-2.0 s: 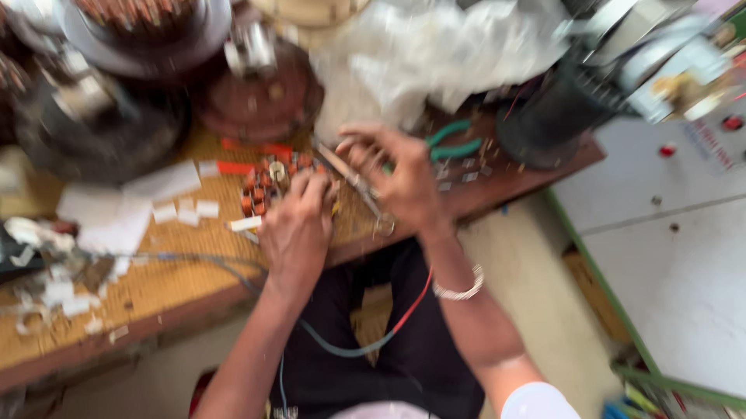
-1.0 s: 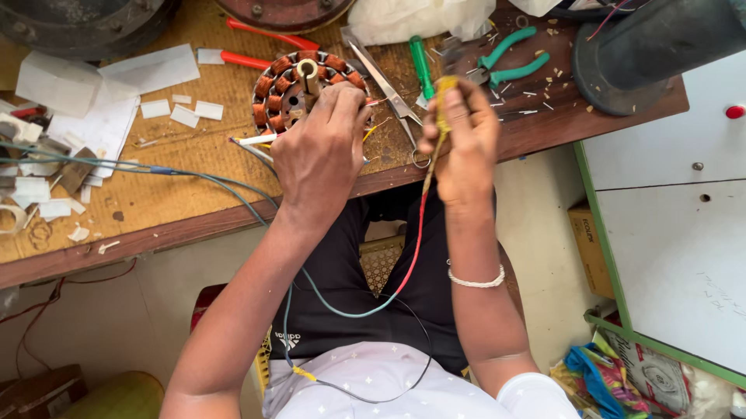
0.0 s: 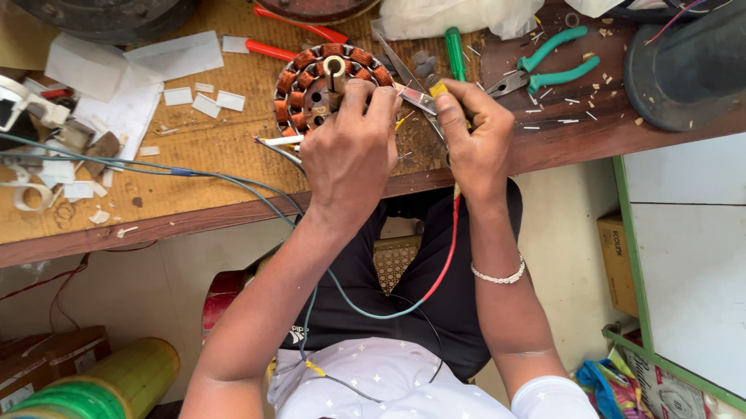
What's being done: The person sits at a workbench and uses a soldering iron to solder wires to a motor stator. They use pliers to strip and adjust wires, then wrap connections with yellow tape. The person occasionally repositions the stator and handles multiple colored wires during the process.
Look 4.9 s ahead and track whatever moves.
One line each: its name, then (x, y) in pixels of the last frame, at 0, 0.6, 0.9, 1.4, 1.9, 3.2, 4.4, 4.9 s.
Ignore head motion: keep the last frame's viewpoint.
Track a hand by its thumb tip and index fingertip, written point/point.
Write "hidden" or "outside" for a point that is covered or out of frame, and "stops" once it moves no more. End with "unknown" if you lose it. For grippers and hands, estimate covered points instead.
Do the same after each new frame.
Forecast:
left hand: (398, 101)/(382, 95) (385, 106)/(393, 81) (386, 109)/(394, 84) (386, 107)/(391, 86) (383, 110)/(391, 86) (387, 108)/(395, 85) (392, 104)/(396, 87) (394, 104)/(397, 88)

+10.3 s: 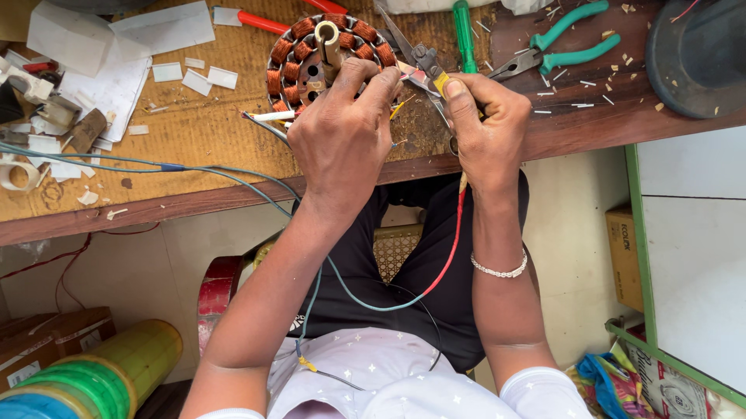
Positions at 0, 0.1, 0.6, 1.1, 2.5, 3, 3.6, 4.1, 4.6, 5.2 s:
yellow-taped soldering tool with cable: (441, 81) (441, 82) (478, 60) (445, 70) (439, 75) stops
left hand: (391, 91)/(393, 71) (394, 90)/(394, 71) (400, 82)/(383, 26) (400, 80)/(391, 67) (396, 81)/(391, 60) stops
right hand: (448, 80)/(437, 82) (448, 80)/(437, 82) (484, 67)/(465, 64) (452, 72)/(442, 73) (445, 77)/(435, 80) (444, 77)/(435, 80) stops

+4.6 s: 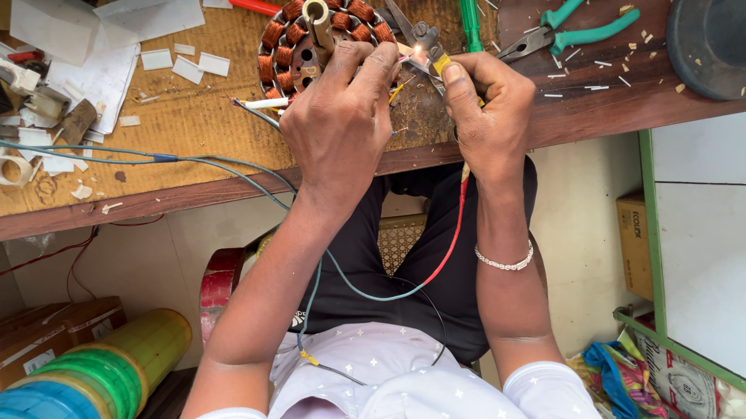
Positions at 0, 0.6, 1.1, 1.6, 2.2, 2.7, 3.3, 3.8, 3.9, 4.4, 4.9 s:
yellow-taped soldering tool with cable: (442, 63) (440, 64) (488, 64) (534, 46) (571, 55) (469, 79) (464, 81) (458, 85) (458, 84) (445, 82) (466, 75)
copper-wound motor stator with lead wires: (323, 52) (320, 52) (320, 58) (317, 54) (316, 72) (325, 59) (317, 42) (303, 43) (301, 45) (311, 41) (319, 44)
left hand: (391, 71)/(390, 46) (390, 72)/(387, 46) (395, 68)/(381, 46) (397, 59)/(382, 50) (351, 175)/(338, 161) (400, 106)/(384, 67) (401, 83)/(383, 77) (393, 86)/(375, 70) (391, 82)/(372, 74) (394, 77)/(378, 72) (392, 86)/(378, 57)
right hand: (448, 65)/(439, 69) (447, 65)/(440, 72) (503, 58)/(473, 68) (562, 48)/(518, 40) (592, 61)/(567, 66) (473, 86)/(472, 65) (468, 84)/(466, 79) (463, 84)/(461, 83) (458, 85)/(459, 86) (448, 84)/(447, 81) (470, 78)/(463, 72)

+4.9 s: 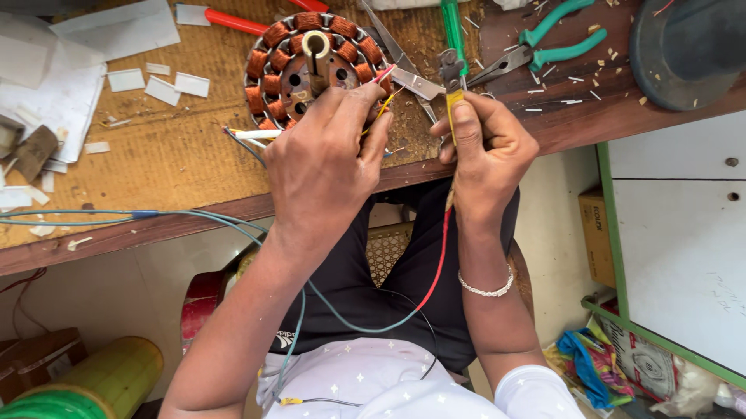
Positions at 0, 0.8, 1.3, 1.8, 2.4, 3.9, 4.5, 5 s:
yellow-taped soldering tool with cable: (455, 101) (431, 101) stops
left hand: (388, 116)/(374, 89) (391, 99)/(379, 91) (392, 102)/(379, 87) (394, 99)/(381, 89) (390, 106)/(379, 91) stops
right hand: (460, 104)/(451, 98) (438, 104)/(433, 92) (437, 105)/(431, 96) (436, 105)/(430, 96) (438, 105)/(430, 101) stops

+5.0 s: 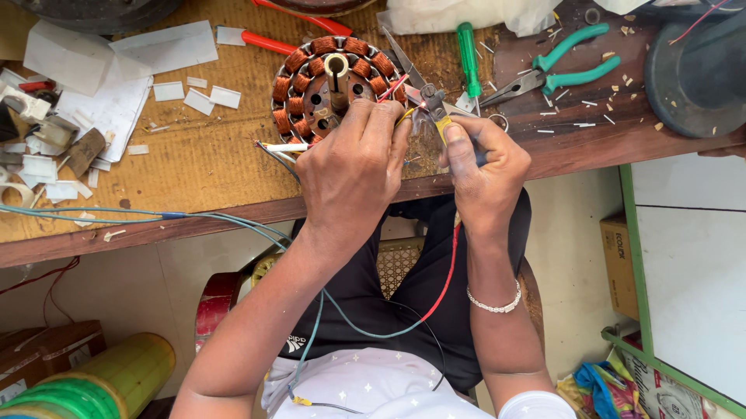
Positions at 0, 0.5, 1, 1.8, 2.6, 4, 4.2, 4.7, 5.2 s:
yellow-taped soldering tool with cable: (443, 123) (459, 121) (493, 110) (454, 119) (446, 125) stops
left hand: (408, 125)/(393, 110) (411, 128)/(397, 99) (389, 184)/(401, 158) (407, 143)/(404, 126) (402, 128)/(393, 119) stops
right hand: (449, 126)/(444, 123) (468, 121)/(458, 119) (501, 113)/(491, 105) (453, 127)/(457, 111) (453, 128)/(447, 125) stops

